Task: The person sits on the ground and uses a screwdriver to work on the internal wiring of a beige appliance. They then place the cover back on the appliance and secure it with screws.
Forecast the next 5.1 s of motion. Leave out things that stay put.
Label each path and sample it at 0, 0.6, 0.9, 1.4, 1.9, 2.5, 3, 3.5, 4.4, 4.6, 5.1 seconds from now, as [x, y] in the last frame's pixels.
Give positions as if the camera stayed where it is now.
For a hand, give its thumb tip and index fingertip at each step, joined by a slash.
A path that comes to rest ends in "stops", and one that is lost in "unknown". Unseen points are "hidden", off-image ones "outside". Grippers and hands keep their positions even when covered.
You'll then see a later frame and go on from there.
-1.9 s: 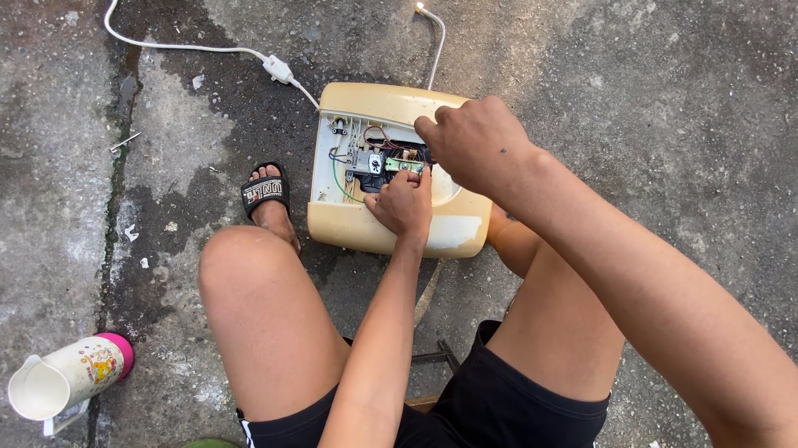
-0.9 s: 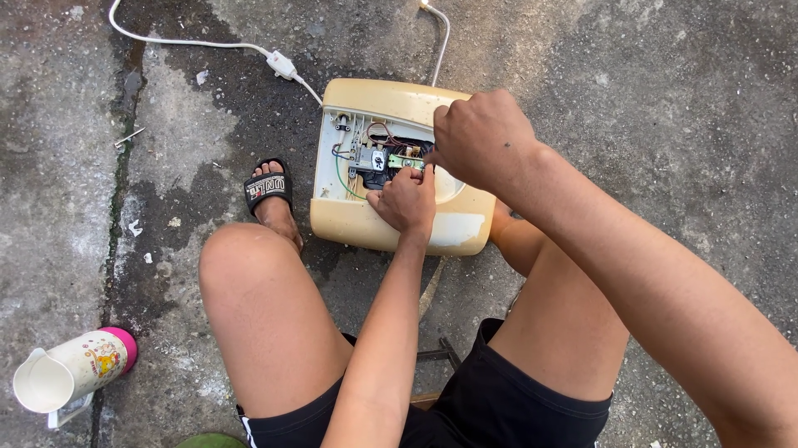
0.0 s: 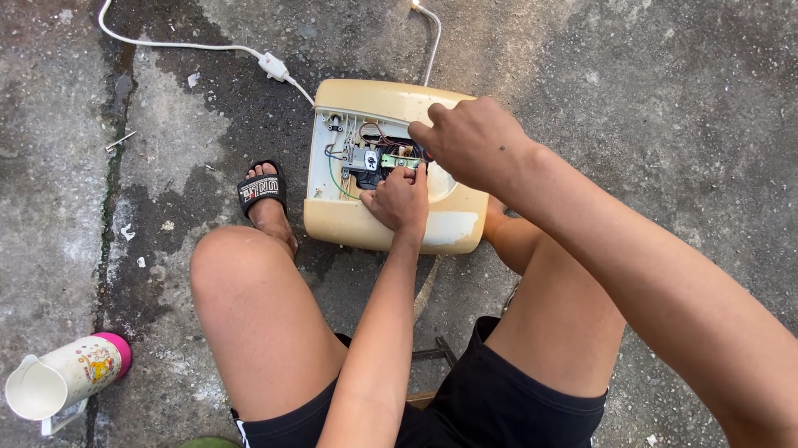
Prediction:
right hand: [436, 154]/[442, 138] [416, 147]/[461, 144] [422, 142]/[437, 135] [425, 141]/[453, 136] [427, 156]/[430, 131] [451, 148]/[448, 144] [439, 145]/[448, 152] [451, 152]/[442, 145] [426, 147]/[433, 134] [437, 150]/[448, 144] [432, 143]/[438, 140]

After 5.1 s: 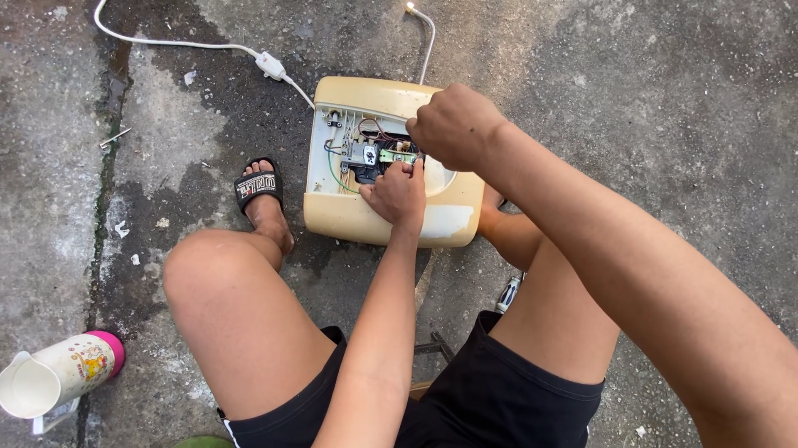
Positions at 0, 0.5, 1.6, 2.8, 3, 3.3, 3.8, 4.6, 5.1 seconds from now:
orange and blue screwdriver: hidden hidden hidden [420, 157] [437, 122] [492, 151] [500, 157] [499, 156] [514, 140]
left hand: [418, 160]/[416, 178] [418, 163]/[413, 173] [417, 161]/[415, 178] [425, 179]/[417, 182] [414, 191]/[402, 180] [417, 188]/[413, 193] [418, 186]/[416, 189] [418, 184]/[413, 203] [417, 187]/[407, 196]
right hand: [431, 136]/[437, 133] [430, 152]/[432, 127] [426, 136]/[438, 148] [427, 134]/[438, 129] [431, 125]/[472, 107] [500, 159]/[515, 155] [509, 164]/[520, 162] [507, 160]/[518, 158] [522, 153]/[526, 159]

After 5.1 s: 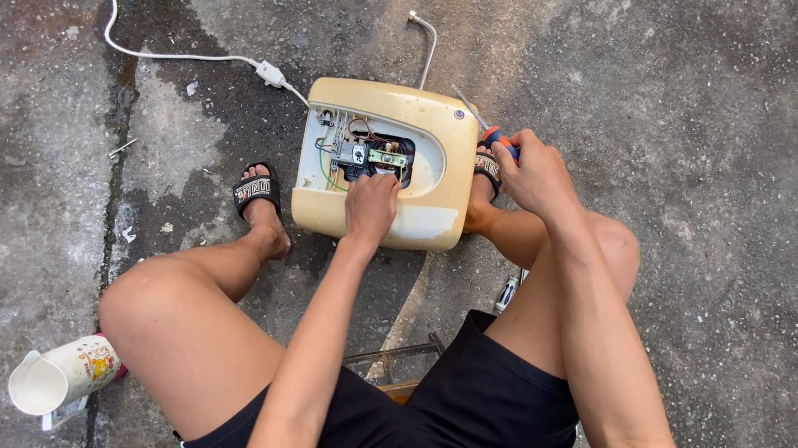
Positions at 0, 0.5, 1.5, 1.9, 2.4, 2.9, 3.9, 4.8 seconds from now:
orange and blue screwdriver: [490, 134] [469, 172] [485, 134] [656, 190] [704, 351] [677, 364] [566, 334] [730, 313]
appliance cover with dial: hidden hidden hidden hidden hidden [594, 282] [556, 273] [655, 248]
bunch of small screws: hidden hidden hidden hidden hidden [545, 310] [545, 310] [679, 292]
left hand: [401, 185]/[392, 194] [409, 185]/[403, 195] [393, 204]/[385, 188] [392, 214]/[385, 190] [331, 181]/[316, 161] [381, 226]/[380, 196] [380, 224]/[384, 186] [395, 223]/[382, 183]
right hand: [497, 147]/[504, 154] [436, 197]/[474, 186] [472, 146]/[473, 149] [622, 195]/[613, 187] [686, 339]/[667, 354] [665, 349]/[659, 353] [553, 315]/[551, 327] [698, 318]/[697, 326]

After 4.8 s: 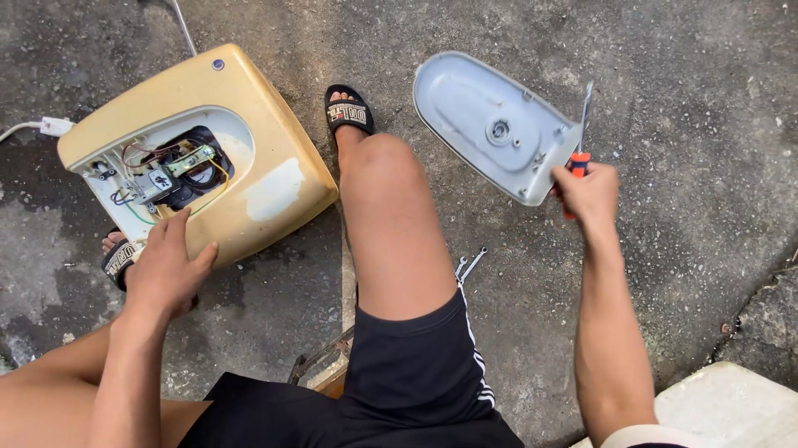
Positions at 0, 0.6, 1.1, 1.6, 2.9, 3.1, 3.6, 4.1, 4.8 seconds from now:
orange and blue screwdriver: [580, 159] [257, 76] [169, 101] [101, 146] [97, 161] [126, 72] [78, 186] [189, 91] [241, 159]
appliance cover with dial: [495, 128] [163, 156] [84, 131] outside outside outside outside [4, 195] [131, 203]
bunch of small screws: [537, 159] [249, 109] [183, 119] [93, 159] hidden hidden hidden hidden hidden
left hand: [213, 243]/[186, 207] outside [82, 214]/[143, 199] [79, 164]/[92, 134] [73, 160]/[105, 148] outside/[15, 207] [9, 186]/[37, 194] outside [88, 203]/[100, 239]
right hand: [558, 177]/[558, 186] [264, 109]/[285, 129] [174, 140]/[169, 98] [70, 168]/[54, 115] [31, 188]/[48, 137] [62, 94]/[90, 58] [71, 227]/[46, 162] [123, 110]/[173, 84] [206, 171]/[241, 172]

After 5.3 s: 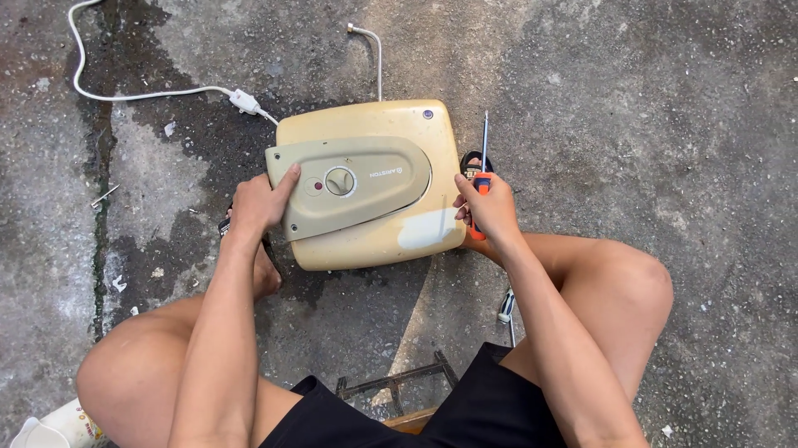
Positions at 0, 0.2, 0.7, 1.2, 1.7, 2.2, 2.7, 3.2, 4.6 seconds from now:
orange and blue screwdriver: [483, 180] [484, 181] [472, 185] [463, 192] [424, 170] [388, 154] [327, 123] [356, 96] [315, 195]
left hand: [297, 166]/[281, 193] [302, 171]/[282, 198] [304, 165]/[278, 184] [301, 163]/[286, 189] [299, 166]/[284, 191] [298, 166]/[284, 190] [296, 162]/[284, 193] [280, 160]/[286, 189] [237, 147]/[272, 118]
right hand: [456, 176]/[465, 187] [459, 177]/[468, 188] [442, 195]/[463, 198] [432, 200]/[456, 202] [402, 160]/[413, 168] [369, 152]/[379, 152] [312, 126]/[323, 124] [330, 93]/[340, 96] [275, 201]/[270, 193]

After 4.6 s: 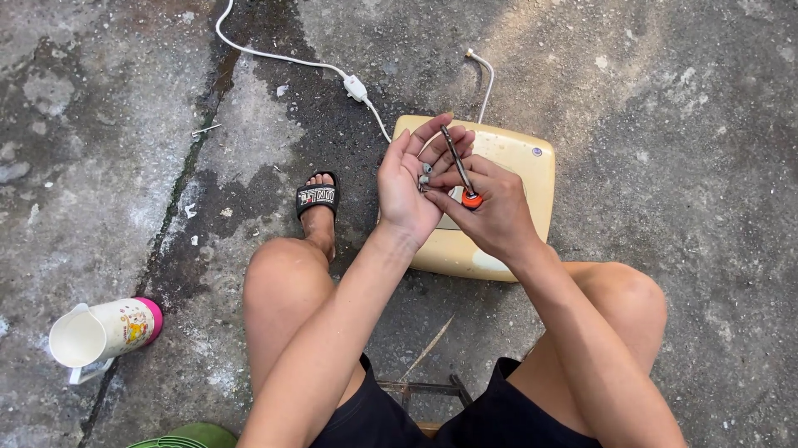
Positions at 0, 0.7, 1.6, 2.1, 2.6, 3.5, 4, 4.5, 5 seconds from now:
orange and blue screwdriver: [471, 197] [616, 197] [526, 187] [486, 192] [494, 190] [489, 197] [490, 209] [436, 200] [404, 182]
bunch of small screws: [425, 177] [468, 201] [463, 196] [463, 196] [463, 196] [463, 196] [463, 196] hidden hidden
single small screw: hidden [575, 173] [489, 170] [415, 115] [414, 120] [420, 129] [414, 173] [394, 212] hidden
left hand: [405, 133]/[444, 118] [469, 186]/[475, 193] [491, 176]/[486, 165] [407, 120]/[415, 107] [411, 121]/[416, 114] [414, 121]/[423, 124] [414, 173]/[411, 170] [395, 210]/[394, 213] [385, 210]/[390, 211]
right hand: [432, 191]/[432, 182] [584, 179]/[583, 176] [491, 180]/[489, 179] [469, 197]/[469, 168] [488, 211]/[481, 167] [489, 215]/[473, 177] [493, 220]/[483, 188] [455, 198]/[463, 169] [398, 192]/[397, 168]

